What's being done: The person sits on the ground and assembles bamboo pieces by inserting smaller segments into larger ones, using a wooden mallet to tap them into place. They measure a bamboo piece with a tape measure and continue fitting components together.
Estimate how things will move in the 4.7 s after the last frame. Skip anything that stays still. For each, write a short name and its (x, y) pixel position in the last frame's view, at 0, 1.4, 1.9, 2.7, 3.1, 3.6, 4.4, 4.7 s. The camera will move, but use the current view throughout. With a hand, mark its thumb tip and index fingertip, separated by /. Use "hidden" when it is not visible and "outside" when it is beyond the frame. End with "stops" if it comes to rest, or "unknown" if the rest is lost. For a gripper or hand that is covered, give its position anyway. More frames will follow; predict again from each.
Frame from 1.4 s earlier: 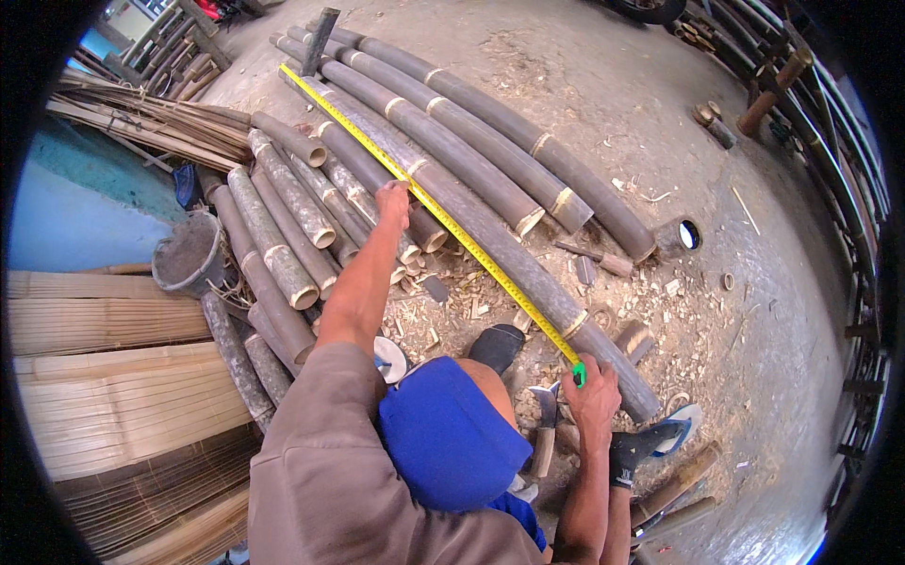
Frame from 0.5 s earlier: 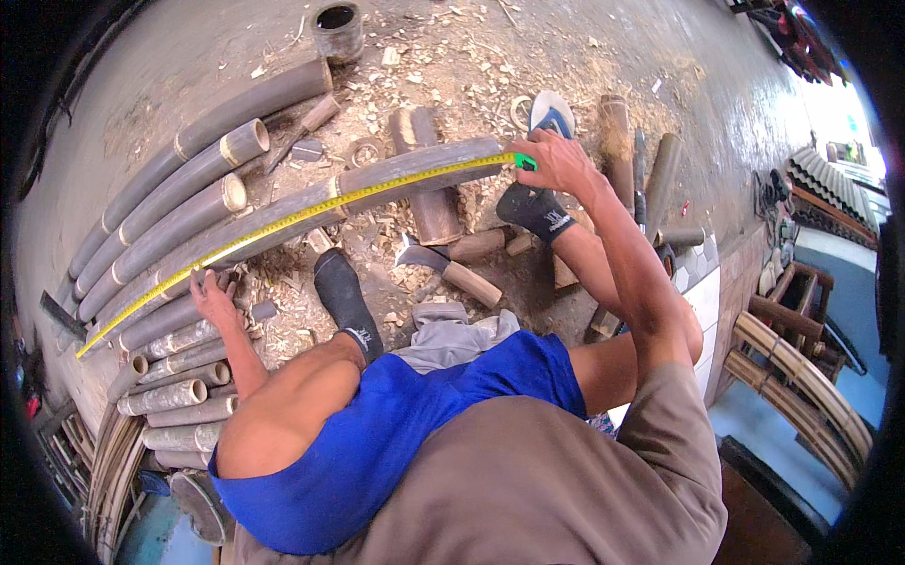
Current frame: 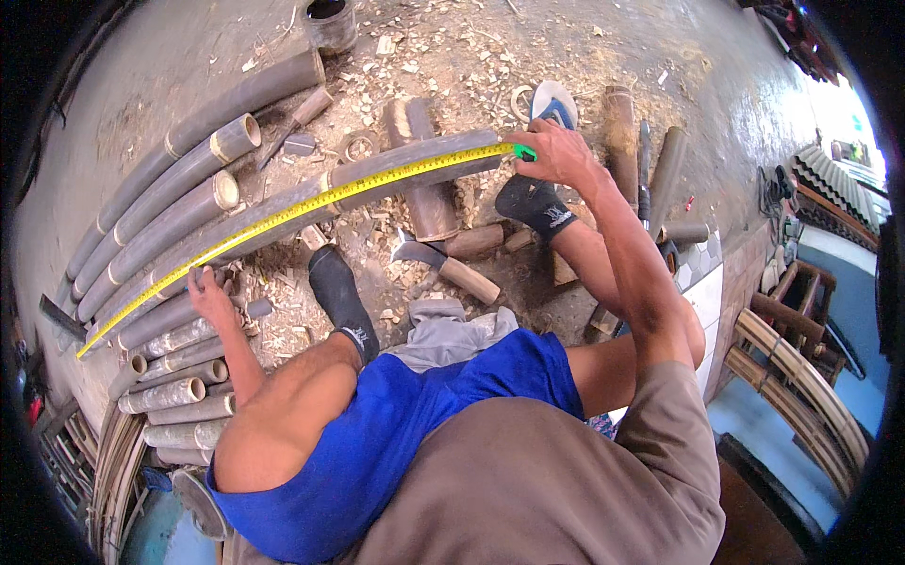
left hand: (206, 268)/(193, 268) (372, 186)/(354, 162) (394, 179)/(377, 152) (409, 171)/(392, 144) (404, 175)/(391, 146) (408, 175)/(390, 146) (417, 170)/(399, 145) (417, 170)/(400, 145)

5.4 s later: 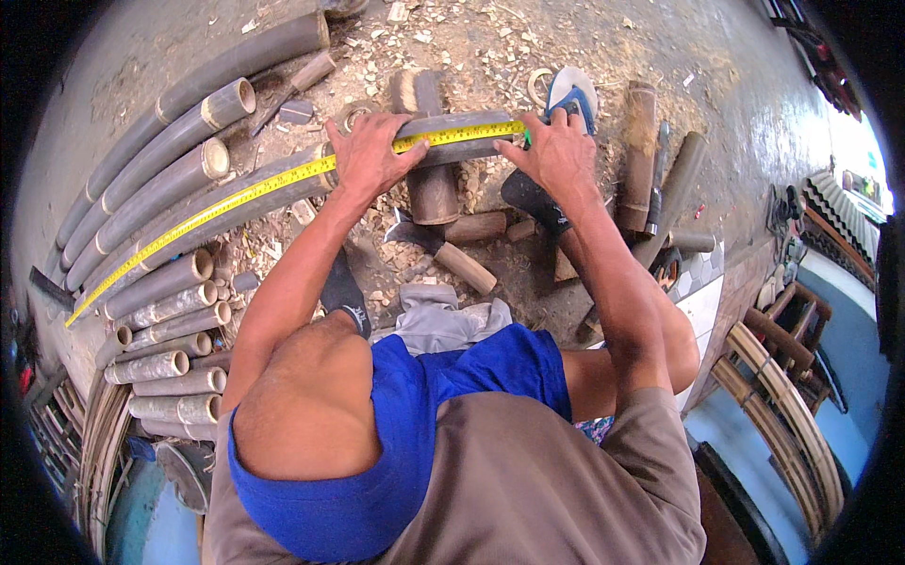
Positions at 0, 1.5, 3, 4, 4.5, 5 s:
green tape measure with yellow blade: (532, 136) (530, 135) (536, 135) (516, 89) (445, 85) (434, 84)
left hand: (424, 148)/(405, 118) (419, 148)/(408, 118) (419, 146)/(412, 119) (420, 150)/(410, 100) (423, 148)/(399, 124) (422, 151)/(396, 128)
right hand: (504, 146)/(527, 122) (504, 142)/(529, 123) (520, 141)/(530, 118) (508, 92)/(507, 74) (436, 93)/(430, 77) (427, 91)/(419, 76)

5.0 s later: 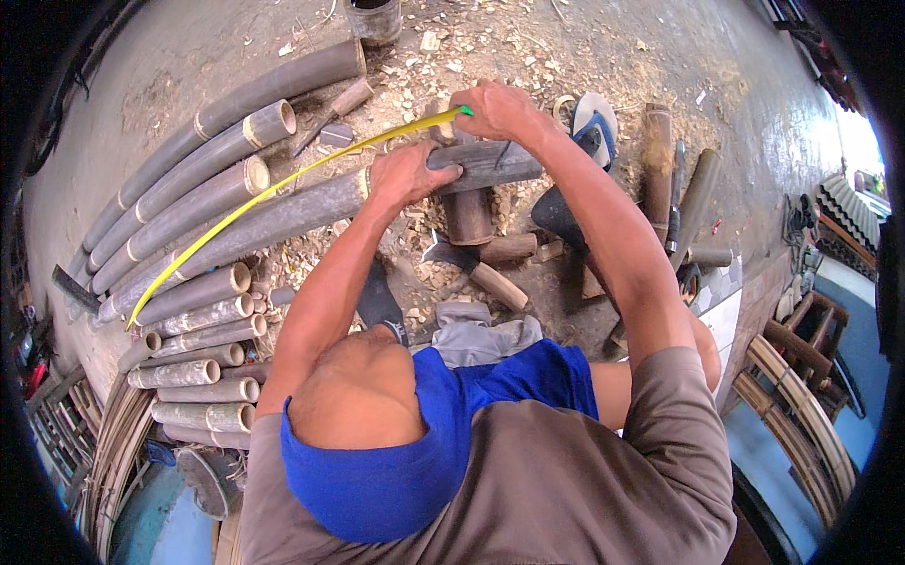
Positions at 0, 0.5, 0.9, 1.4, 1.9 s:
green tape measure with yellow blade: (467, 112) (507, 115) (534, 112) (543, 112) (543, 112)
right hand: (463, 119)/(454, 105) (502, 122)/(497, 108) (526, 121)/(539, 98) (487, 268)/(500, 248) (496, 268)/(502, 257)

